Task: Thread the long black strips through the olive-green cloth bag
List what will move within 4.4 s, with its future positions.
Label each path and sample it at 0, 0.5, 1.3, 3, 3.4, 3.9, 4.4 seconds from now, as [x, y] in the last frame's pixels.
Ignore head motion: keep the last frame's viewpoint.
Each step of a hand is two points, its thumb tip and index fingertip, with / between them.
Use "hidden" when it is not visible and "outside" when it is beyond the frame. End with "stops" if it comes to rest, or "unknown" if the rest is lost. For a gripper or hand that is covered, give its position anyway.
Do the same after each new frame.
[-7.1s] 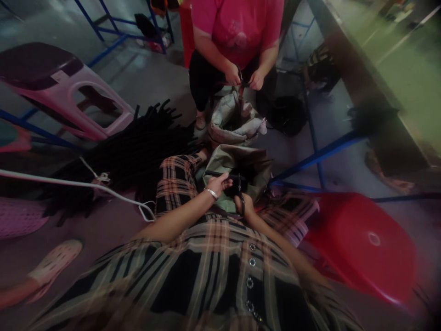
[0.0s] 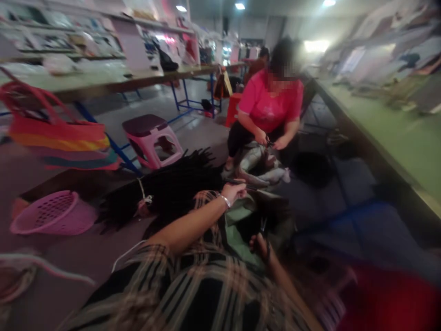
black strip: [240, 186] [248, 213] [247, 221] stops
left hand: [246, 183]/[244, 180] [251, 213]/[250, 211] [252, 222]/[251, 219] [244, 217]/[241, 218] [247, 219]/[242, 218] [250, 222]/[246, 221] [249, 220]/[246, 220]

